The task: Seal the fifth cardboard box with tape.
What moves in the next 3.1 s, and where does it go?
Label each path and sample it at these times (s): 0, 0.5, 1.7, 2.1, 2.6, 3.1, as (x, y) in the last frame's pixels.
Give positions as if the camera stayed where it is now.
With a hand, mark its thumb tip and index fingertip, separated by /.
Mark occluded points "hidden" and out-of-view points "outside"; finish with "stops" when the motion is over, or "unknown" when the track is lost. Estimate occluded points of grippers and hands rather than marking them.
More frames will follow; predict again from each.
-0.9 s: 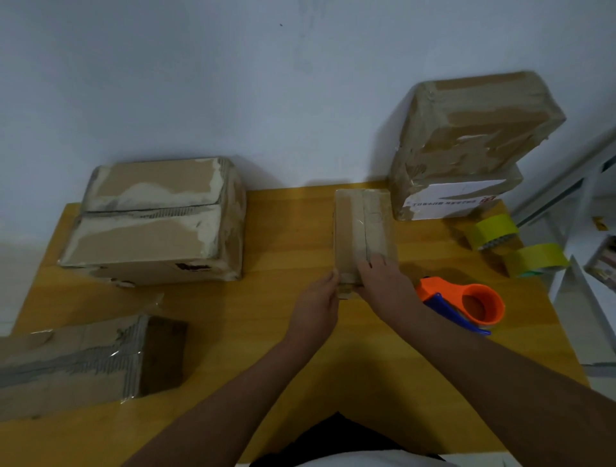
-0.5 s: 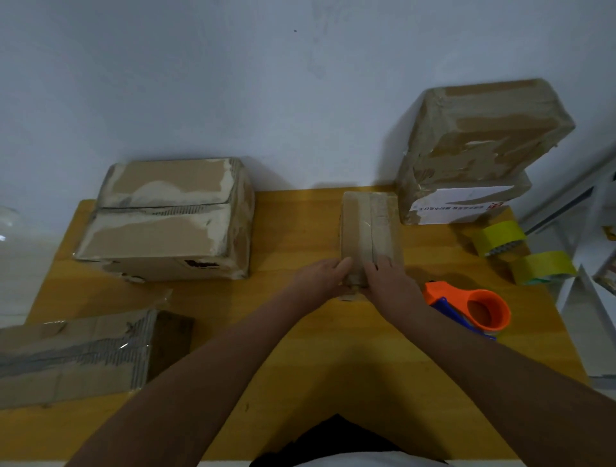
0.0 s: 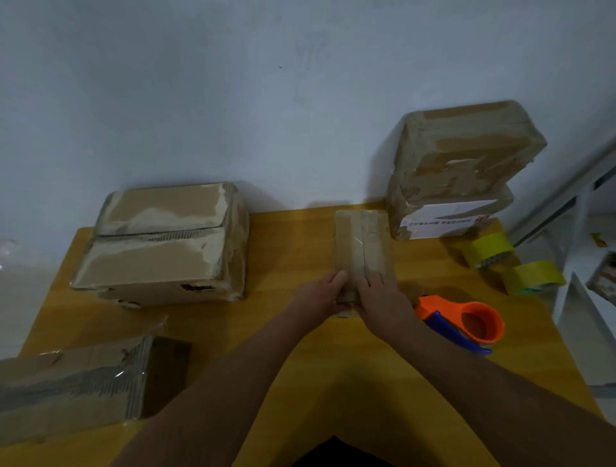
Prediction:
small taped cardboard box: (364, 256) (358, 262) (324, 282) (335, 256) (336, 207) (335, 203)
left hand: (347, 307)/(341, 285) (344, 290)/(326, 267) (315, 283)/(277, 288) (303, 278)/(295, 240) (293, 242)/(311, 210) (289, 227)/(308, 197)
right hand: (353, 299)/(357, 277) (352, 320)/(352, 289) (351, 313)/(358, 280) (369, 284)/(372, 253) (382, 224)/(392, 212) (383, 220)/(384, 222)

